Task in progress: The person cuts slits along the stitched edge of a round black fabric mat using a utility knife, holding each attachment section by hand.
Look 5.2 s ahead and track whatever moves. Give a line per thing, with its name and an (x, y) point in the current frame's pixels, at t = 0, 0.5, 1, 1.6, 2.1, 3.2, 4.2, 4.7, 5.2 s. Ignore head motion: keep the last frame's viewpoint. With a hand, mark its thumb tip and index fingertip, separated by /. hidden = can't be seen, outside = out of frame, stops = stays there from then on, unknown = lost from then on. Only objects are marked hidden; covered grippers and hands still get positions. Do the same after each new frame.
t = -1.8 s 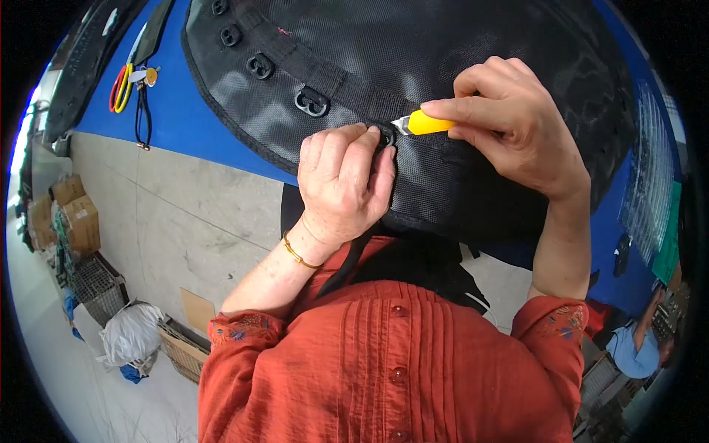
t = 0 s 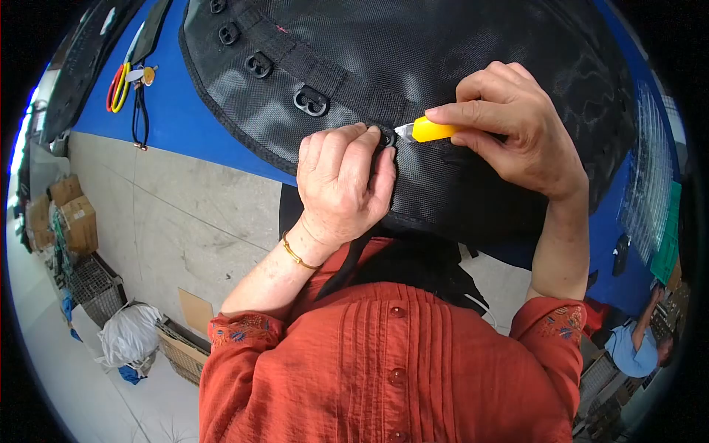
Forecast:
yellow utility knife: (440, 128) (431, 120) (426, 116) (424, 108) (423, 107) (447, 128) (449, 112) (447, 92) (461, 88)
right hand: (458, 133)/(439, 117) (449, 124)/(433, 109) (445, 117)/(424, 106) (438, 113)/(417, 102) (435, 110)/(410, 101) (444, 143)/(444, 127) (443, 120)/(462, 117) (440, 104)/(454, 106) (455, 90)/(456, 106)

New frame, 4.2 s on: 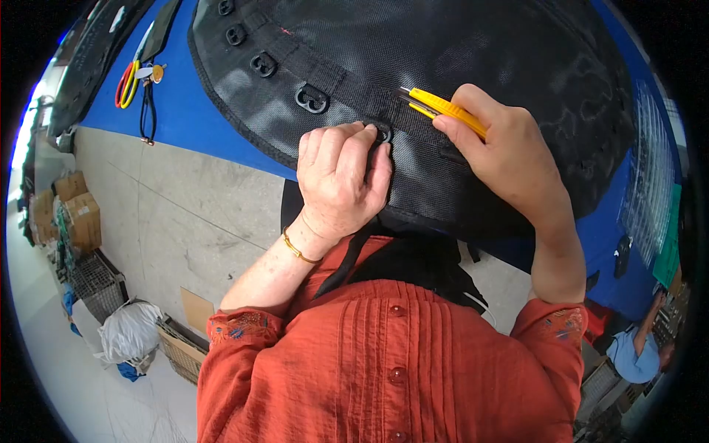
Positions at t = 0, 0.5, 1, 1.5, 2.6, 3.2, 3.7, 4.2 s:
yellow utility knife: (446, 111) (445, 92) (458, 88) (460, 89) (449, 84) (436, 78) (440, 79) (447, 80)
right hand: (441, 119)/(460, 116) (438, 103)/(452, 105) (452, 90)/(454, 105) (455, 89)/(453, 103) (443, 83)/(443, 101) (432, 75)/(435, 97) (428, 67)/(437, 98) (432, 69)/(436, 83)

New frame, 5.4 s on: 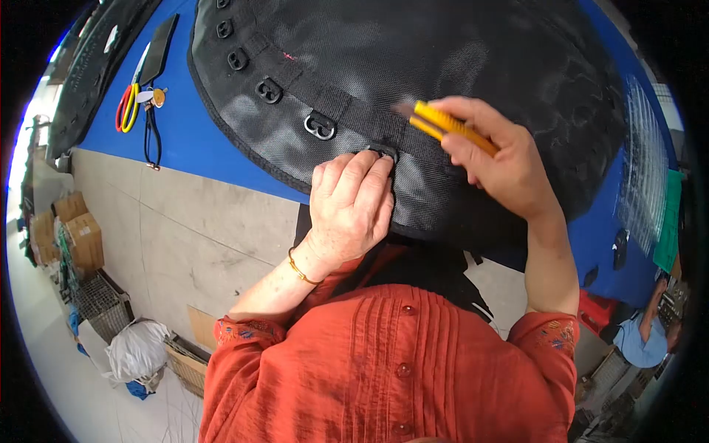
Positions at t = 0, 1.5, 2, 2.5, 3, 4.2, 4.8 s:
yellow utility knife: (446, 125) (430, 149) (428, 147) (424, 144) (426, 147) (441, 113) (449, 156)
right hand: (445, 141)/(436, 107) (428, 159)/(416, 129) (430, 158)/(416, 128) (422, 152)/(410, 127) (426, 154)/(416, 129) (433, 128)/(422, 100) (453, 169)/(440, 144)

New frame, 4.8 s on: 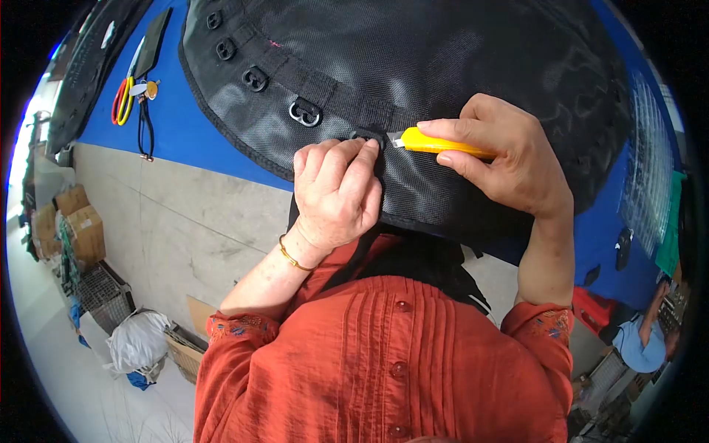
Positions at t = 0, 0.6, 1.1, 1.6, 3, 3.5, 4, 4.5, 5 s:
yellow utility knife: (440, 142) (434, 138) (431, 139) (430, 133) (428, 124) stops
right hand: (444, 156)/(429, 130) (447, 159)/(428, 138) (445, 160)/(425, 139) (442, 149)/(422, 132) (439, 139)/(417, 122) stops

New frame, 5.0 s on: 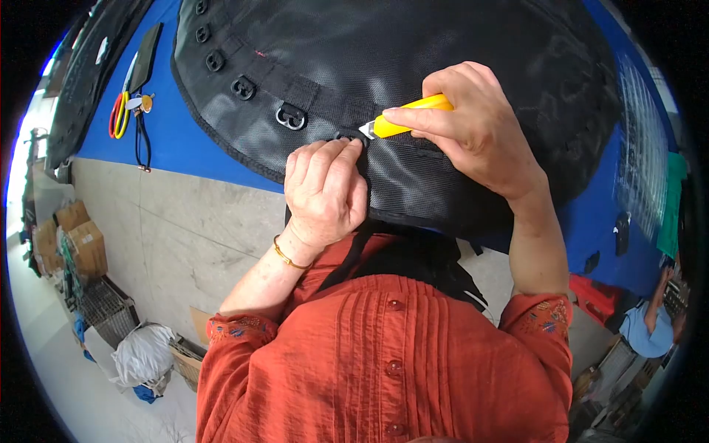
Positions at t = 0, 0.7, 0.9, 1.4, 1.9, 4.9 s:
yellow utility knife: (407, 116) (404, 117) (403, 113) (414, 128) (413, 132) (406, 135)
left hand: (353, 169)/(357, 141) (349, 169)/(351, 153) (350, 169)/(352, 153) (350, 172)/(352, 154) (352, 174)/(352, 155) (354, 171)/(359, 145)
right hand: (422, 133)/(396, 117) (409, 132)/(392, 112) (411, 128)/(396, 103) (419, 124)/(410, 98) (415, 129)/(406, 111) (421, 137)/(404, 117)

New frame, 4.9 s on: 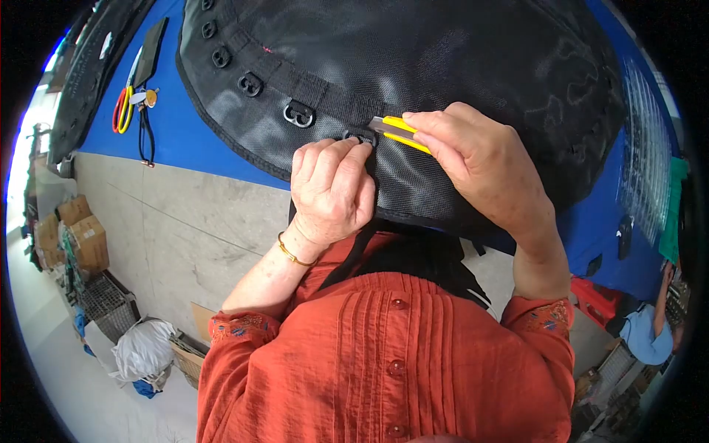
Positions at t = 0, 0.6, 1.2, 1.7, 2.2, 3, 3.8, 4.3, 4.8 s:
yellow utility knife: (414, 134) (419, 138) (424, 137) (419, 136) (417, 134) (411, 135) (416, 140) (421, 131) (421, 108)
right hand: (430, 137)/(412, 116) (431, 141)/(418, 121) (433, 139)/(425, 122) (432, 133)/(416, 119) (432, 130)/(417, 117) (418, 142)/(409, 119) (429, 153)/(420, 132) (430, 133)/(421, 112) (431, 101)/(417, 94)

